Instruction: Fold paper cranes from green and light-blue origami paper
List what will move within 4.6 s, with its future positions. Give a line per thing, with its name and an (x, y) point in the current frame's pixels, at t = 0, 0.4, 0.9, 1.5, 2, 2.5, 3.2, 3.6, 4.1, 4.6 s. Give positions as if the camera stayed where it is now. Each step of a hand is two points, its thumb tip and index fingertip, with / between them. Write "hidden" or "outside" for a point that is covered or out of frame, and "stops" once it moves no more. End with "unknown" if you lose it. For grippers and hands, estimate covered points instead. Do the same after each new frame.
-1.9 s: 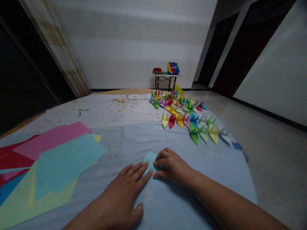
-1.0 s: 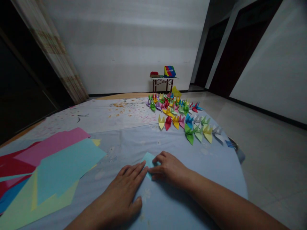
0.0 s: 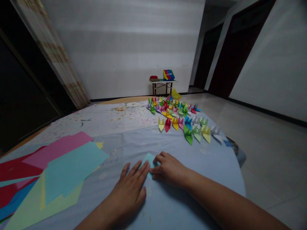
light-blue folded origami paper: (149, 164) (149, 163) (150, 165) (150, 164) (150, 168) (149, 173) (149, 173) (151, 171) stops
left hand: (143, 186)/(152, 167) (148, 194)/(154, 172) (151, 188)/(156, 173) (147, 166)/(147, 160) (148, 163)/(150, 162) (149, 164)/(149, 160) (146, 160)/(150, 161) (149, 163)/(150, 161) stops
right hand: (153, 179)/(152, 174) (153, 178)/(151, 173) (156, 162)/(154, 157) (154, 159)/(153, 152) (152, 160)/(151, 158) (151, 164)/(151, 161) (151, 162)/(153, 161) (153, 160)/(151, 158) (153, 161)/(152, 162) (152, 160)/(153, 163)

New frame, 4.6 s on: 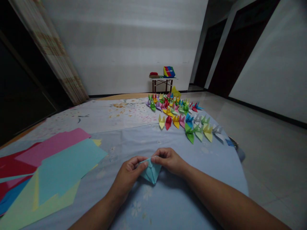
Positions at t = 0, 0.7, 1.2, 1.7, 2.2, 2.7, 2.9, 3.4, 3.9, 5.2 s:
light-blue folded origami paper: (151, 170) (150, 171) (151, 168) (150, 167) (150, 168) (153, 161) (150, 163) (145, 160) (148, 165) (153, 171)
left hand: (150, 163)/(151, 160) (148, 162)/(149, 163) (147, 159)/(148, 162) (145, 157)/(148, 157) (150, 163)/(148, 153) (152, 171)/(154, 162) (151, 169)/(150, 156) (143, 157)/(142, 147) (145, 159)/(146, 152) (149, 174)/(152, 171)
right hand: (153, 159)/(153, 162) (151, 161)/(152, 163) (155, 156)/(152, 159) (154, 161)/(150, 154) (154, 156)/(154, 160) (154, 152)/(153, 156) (153, 157)/(150, 156) (153, 163)/(147, 151) (156, 181)/(147, 158) (164, 166)/(157, 165)

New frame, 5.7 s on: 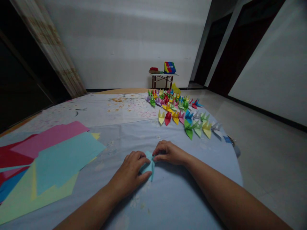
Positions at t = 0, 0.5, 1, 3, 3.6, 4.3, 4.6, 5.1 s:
left hand: (150, 173)/(152, 165) (147, 175)/(152, 166) (143, 178)/(157, 172) (148, 182)/(151, 182) (138, 190)/(157, 174) (137, 194)/(157, 176) stops
right hand: (154, 161)/(153, 157) (150, 162)/(151, 157) (151, 159)/(152, 158) (151, 161)/(152, 157) (151, 160)/(152, 157) (151, 160)/(153, 158) (151, 160)/(153, 155) (157, 152)/(157, 152)

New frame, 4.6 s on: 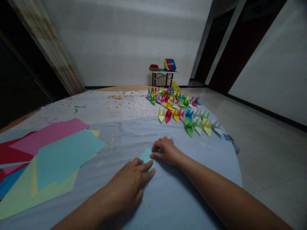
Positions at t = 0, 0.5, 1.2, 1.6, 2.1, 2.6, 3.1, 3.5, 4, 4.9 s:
left hand: (136, 191)/(157, 173) (136, 190)/(159, 172) (135, 189)/(158, 176) (132, 190)/(157, 178) (136, 173)/(146, 158) (141, 169)/(145, 167) (139, 164)/(146, 165) (142, 162)/(146, 163) (144, 160)/(145, 161) (142, 168)/(147, 167)
right hand: (151, 157)/(153, 152) (157, 149)/(157, 149) (155, 156)/(154, 152) (154, 153)/(154, 153) (151, 155)/(154, 152) (150, 156)/(150, 151) (151, 181)/(149, 172) (151, 179)/(149, 171) (158, 180)/(147, 168) (158, 179)/(149, 170)

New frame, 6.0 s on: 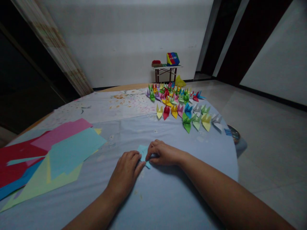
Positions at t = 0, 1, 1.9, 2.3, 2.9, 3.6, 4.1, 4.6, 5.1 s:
left hand: (145, 163)/(144, 159) (146, 166)/(144, 157) (145, 165)/(143, 156) (145, 165)/(143, 157) (151, 175)/(144, 158) (150, 184)/(145, 158) (150, 183)/(144, 158) (147, 174)/(139, 155) (149, 184)/(142, 160)
right hand: (152, 161)/(146, 161) (151, 162)/(147, 161) (151, 163)/(144, 162) (151, 163)/(145, 164) (151, 163)/(145, 163) (152, 172)/(146, 170) (153, 170)/(145, 171) (152, 171)/(148, 173) unknown

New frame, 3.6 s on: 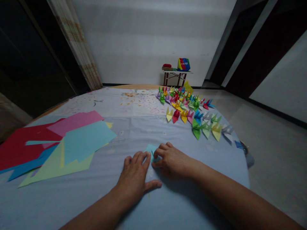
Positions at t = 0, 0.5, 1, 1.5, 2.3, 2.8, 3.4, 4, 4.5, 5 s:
light-blue folded origami paper: (152, 155) (152, 155) (152, 154) (152, 154) (152, 154) (152, 157) (157, 149) (158, 151) (158, 153) (157, 150)
left hand: (158, 184)/(153, 158) (158, 183)/(152, 157) (154, 174)/(148, 153) (156, 183)/(150, 159) (146, 156)/(141, 143) (155, 154)/(154, 157) (156, 141)/(157, 139) (156, 144)/(157, 141) stops

